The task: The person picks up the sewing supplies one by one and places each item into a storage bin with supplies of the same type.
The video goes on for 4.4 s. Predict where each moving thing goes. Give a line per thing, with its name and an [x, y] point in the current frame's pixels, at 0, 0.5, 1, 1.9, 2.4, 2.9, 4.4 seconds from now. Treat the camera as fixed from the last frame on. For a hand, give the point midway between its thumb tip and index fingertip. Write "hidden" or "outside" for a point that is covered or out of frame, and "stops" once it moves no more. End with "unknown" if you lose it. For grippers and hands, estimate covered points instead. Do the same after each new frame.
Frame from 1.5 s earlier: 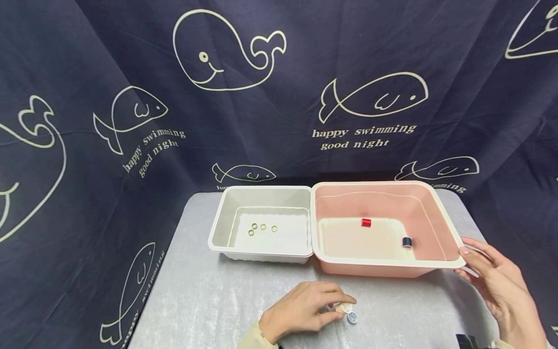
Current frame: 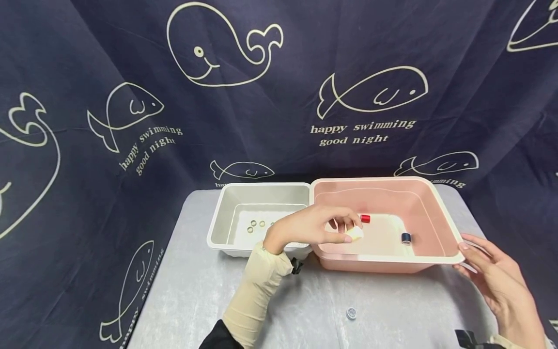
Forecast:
yellow thread spool: [355, 234] [366, 215] [379, 202] [395, 209] [391, 218] hidden hidden
left hand: [362, 237] [375, 217] [388, 203] [402, 212] [395, 219] [393, 219] [390, 213]

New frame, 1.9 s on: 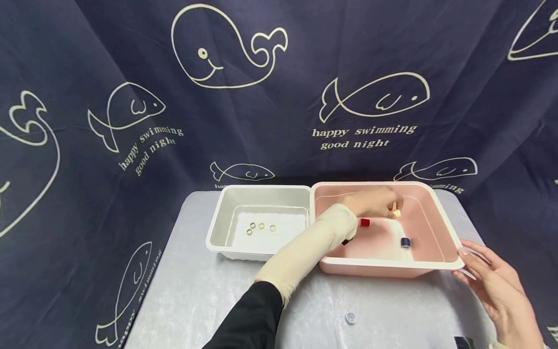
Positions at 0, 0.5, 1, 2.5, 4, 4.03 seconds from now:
yellow thread spool: [396, 213] [391, 222] hidden hidden [378, 237] [378, 237]
left hand: [402, 216] [395, 223] [393, 223] [389, 217] [408, 220] [410, 220]

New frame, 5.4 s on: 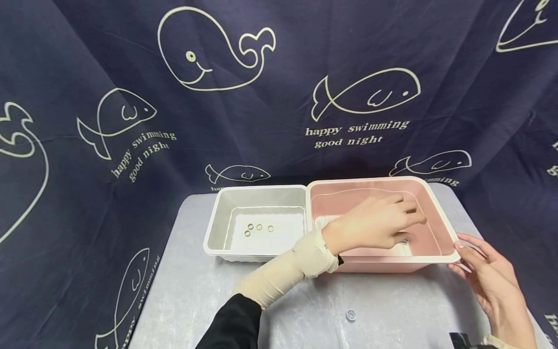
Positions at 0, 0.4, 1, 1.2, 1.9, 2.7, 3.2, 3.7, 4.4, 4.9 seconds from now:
light blue thread spool: [350, 315] [350, 315] [350, 315] [350, 315] [350, 315] [350, 315] [351, 315] [349, 314] [353, 316] [367, 310]
left hand: [423, 230] [423, 248] [412, 292] [407, 301] [386, 323] [372, 323] [363, 326] [356, 321] [360, 320] [376, 313]

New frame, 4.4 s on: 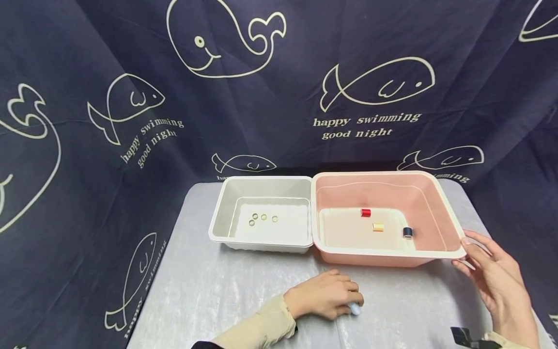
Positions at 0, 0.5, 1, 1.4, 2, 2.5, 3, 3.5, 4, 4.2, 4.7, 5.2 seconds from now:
light blue thread spool: [355, 308] [370, 302] [367, 261] [373, 223] [380, 202] [387, 196] [379, 196] hidden hidden hidden hidden hidden
left hand: [362, 312] [378, 306] [372, 265] [379, 228] [386, 207] [394, 200] [381, 198] [364, 203] stops

